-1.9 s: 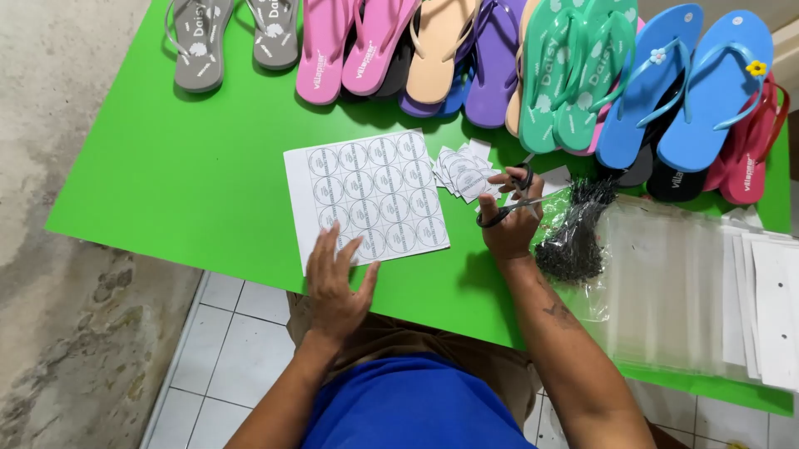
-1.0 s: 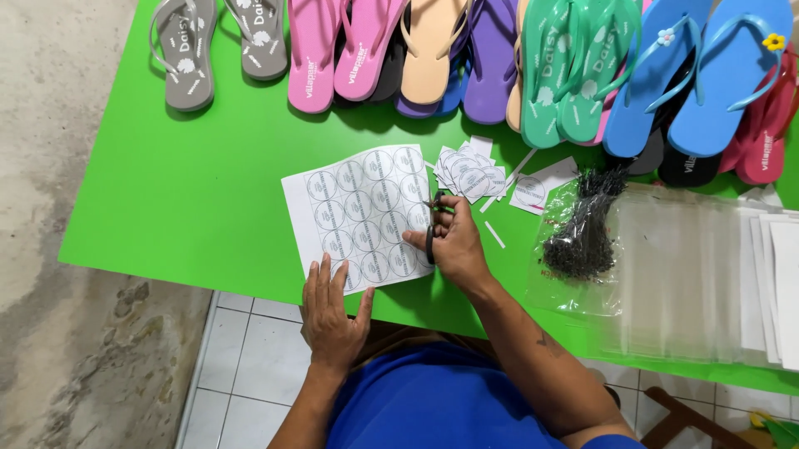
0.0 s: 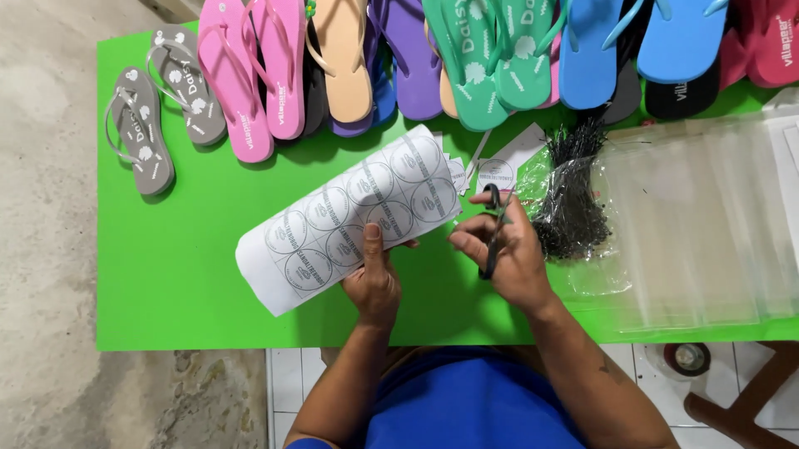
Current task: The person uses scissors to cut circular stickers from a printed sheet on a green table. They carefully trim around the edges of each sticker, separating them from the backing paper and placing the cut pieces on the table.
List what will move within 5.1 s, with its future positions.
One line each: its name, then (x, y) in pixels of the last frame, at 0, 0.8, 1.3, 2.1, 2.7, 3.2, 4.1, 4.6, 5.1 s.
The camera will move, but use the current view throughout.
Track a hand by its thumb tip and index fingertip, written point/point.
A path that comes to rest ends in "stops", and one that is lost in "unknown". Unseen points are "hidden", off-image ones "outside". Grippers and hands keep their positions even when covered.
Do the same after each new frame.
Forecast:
black-handled scissors: (496, 224) (462, 262) (459, 260) (458, 258) (459, 260) (459, 258) (461, 256) (458, 256) (457, 264)
printed sheet of circular stickers: (350, 221) (384, 166) (384, 171) (388, 174) (387, 173) (385, 173) (392, 181) stops
left hand: (374, 228)/(354, 211) (440, 218)/(430, 216) (434, 225)/(426, 216) (437, 224)/(427, 213) (436, 226)/(427, 214) (435, 222)/(425, 210) (449, 236)/(435, 223) (453, 237)/(437, 221) (421, 224)/(402, 212)
right hand: (452, 238)/(472, 199) (436, 260)/(448, 285) (430, 261)/(449, 286) (430, 259)/(453, 288) (430, 261)/(458, 292) (432, 262)/(458, 294) (433, 260)/(458, 291) (431, 260)/(456, 294) (430, 270)/(457, 302)

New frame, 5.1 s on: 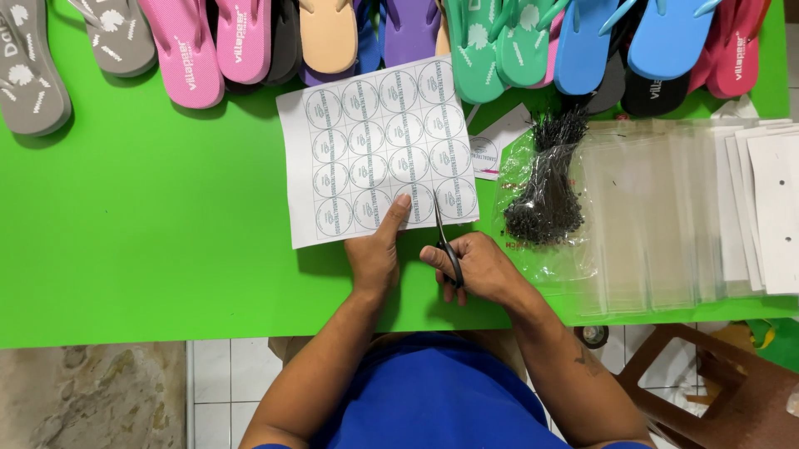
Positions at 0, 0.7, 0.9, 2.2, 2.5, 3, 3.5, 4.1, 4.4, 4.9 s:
black-handled scissors: (444, 243) (443, 261) (443, 262) (445, 267) (446, 266) (446, 266) (445, 266) (444, 265) (445, 264) (442, 293)
printed sheet of circular stickers: (378, 153) (369, 194) (369, 194) (370, 202) (370, 201) (374, 205) (371, 207) (370, 207) (379, 207) (371, 219)
left hand: (410, 198)/(384, 183) (411, 231)/(383, 210) (412, 231)/(382, 208) (409, 242)/(382, 213) (410, 241)/(383, 213) (413, 249)/(386, 220) (412, 249)/(386, 221) (410, 248)/(386, 221) (415, 253)/(389, 227) (407, 256)/(375, 230)
right hand: (416, 249)/(440, 284) (415, 266)/(437, 299) (414, 265)/(438, 300) (413, 264)/(435, 301) (414, 265)/(436, 300) (415, 263)/(436, 298) (414, 262)/(433, 298) (413, 262)/(433, 299) (413, 261)/(433, 295) (411, 301)/(436, 326)

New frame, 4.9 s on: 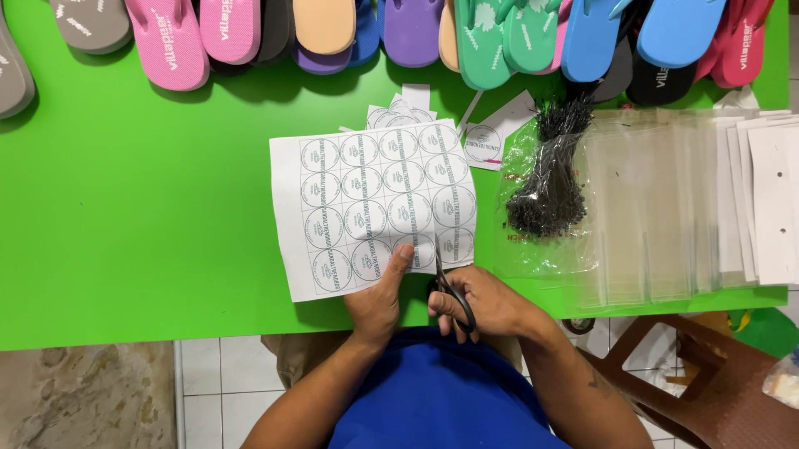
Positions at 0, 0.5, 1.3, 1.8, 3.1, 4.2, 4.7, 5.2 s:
black-handled scissors: (447, 287) (455, 283) (458, 272) (454, 270) (457, 264) (458, 261) stops
printed sheet of circular stickers: (373, 210) (367, 213) (379, 233) (379, 230) (386, 224) stops
left hand: (411, 248)/(377, 222) (411, 254)/(382, 228) (430, 272)/(408, 256) (427, 269)/(409, 258) (430, 268)/(412, 257) (431, 271)/(413, 252) stops
right hand: (416, 295)/(440, 320) (435, 288)/(448, 319) (420, 268)/(445, 298) (422, 265)/(446, 298) (430, 255)/(441, 293) (430, 247)/(439, 288) (432, 245)/(449, 286) (432, 245)/(451, 286)

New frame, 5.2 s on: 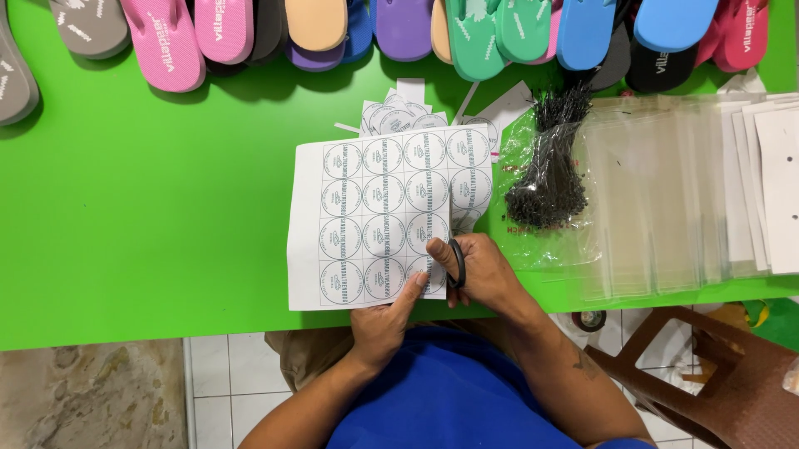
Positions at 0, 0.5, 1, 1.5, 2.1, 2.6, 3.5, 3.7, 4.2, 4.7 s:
printed sheet of circular stickers: (385, 217) (382, 221) (387, 229) (388, 229) (380, 236) (379, 237) (377, 248) (377, 250) (378, 248) (389, 235)
left hand: (427, 270)/(406, 250) (425, 275)/(405, 254) (428, 297)/(418, 276) (429, 297)/(417, 275) (400, 311)/(416, 291) (411, 307)/(416, 288) (426, 305)/(424, 293) (423, 308)/(423, 295) (426, 301)/(423, 288) (430, 278)/(429, 253)

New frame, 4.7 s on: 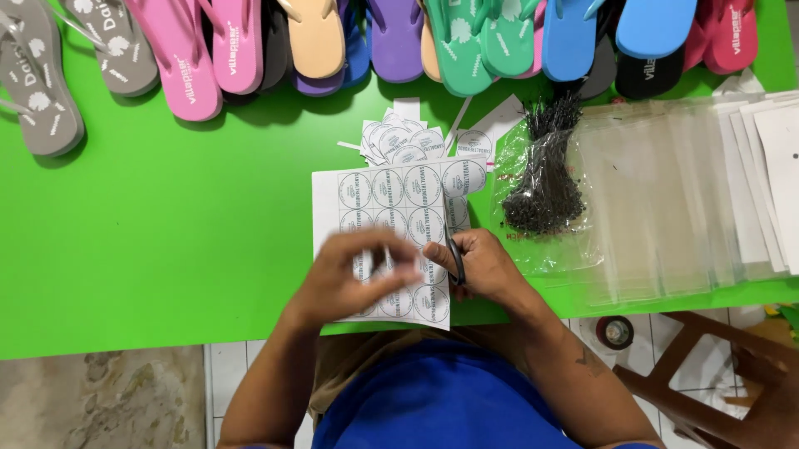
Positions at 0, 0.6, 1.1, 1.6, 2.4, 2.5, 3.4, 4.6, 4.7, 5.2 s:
black-handled scissors: (453, 247) (452, 246) (454, 245) (453, 245) (453, 243) (453, 243) (453, 242) (449, 236) (454, 239) (553, 253)
printed sheet of circular stickers: (387, 243) (360, 246) (351, 248) (350, 247) (353, 250) (353, 249) (352, 253) (321, 233) (298, 226) (326, 227)
left hand: (421, 279)/(419, 255) (416, 171)/(416, 181) (412, 176)/(412, 187) (410, 175)/(412, 186) (413, 179)/(416, 188) (413, 178)/(416, 187) (416, 186)/(418, 194) (363, 151)/(363, 156) (324, 136)/(320, 143) (304, 121)/(282, 101)
right hand: (419, 245)/(451, 276) (422, 244)/(450, 275) (424, 243)/(450, 272) (426, 244)/(450, 272) (425, 239)/(450, 269) (425, 239)/(450, 269) (424, 237)/(452, 267) (424, 239)/(439, 268) (428, 243)/(441, 269) (534, 275)/(511, 230)

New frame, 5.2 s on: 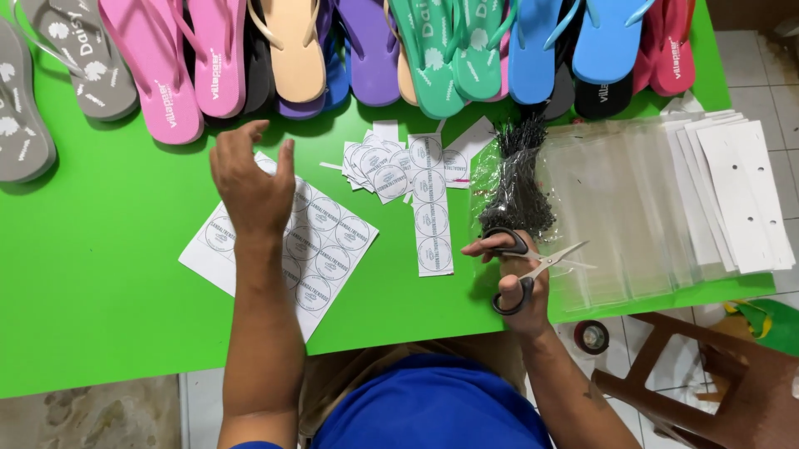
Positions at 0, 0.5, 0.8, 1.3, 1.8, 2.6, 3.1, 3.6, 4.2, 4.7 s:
black-handled scissors: (529, 264) (510, 270) (513, 272) (513, 272) (481, 223) (456, 176) (455, 186) (422, 218) stops
strip of four circular stickers: (431, 205) (431, 205) (431, 205) (444, 186) (383, 171) (371, 179) (346, 173) (334, 175) (343, 178) (344, 178)
left hand: (287, 144)/(264, 126) (411, 181)/(398, 141) (431, 184)/(417, 130) (448, 167)/(433, 154) (345, 150)/(343, 147) (418, 195)/(407, 214) (394, 169)/(393, 190) (383, 171)/(381, 170) (392, 177)/(389, 173) (392, 176)/(388, 171)
right hand: (513, 285)/(489, 244) (472, 284)/(479, 246) (477, 283)/(483, 247) (480, 281)/(484, 245) (440, 219)/(477, 196) (421, 190)/(444, 158) (428, 185)/(426, 187) (397, 222)/(412, 242) (395, 216)/(410, 240) (392, 215)/(410, 240)

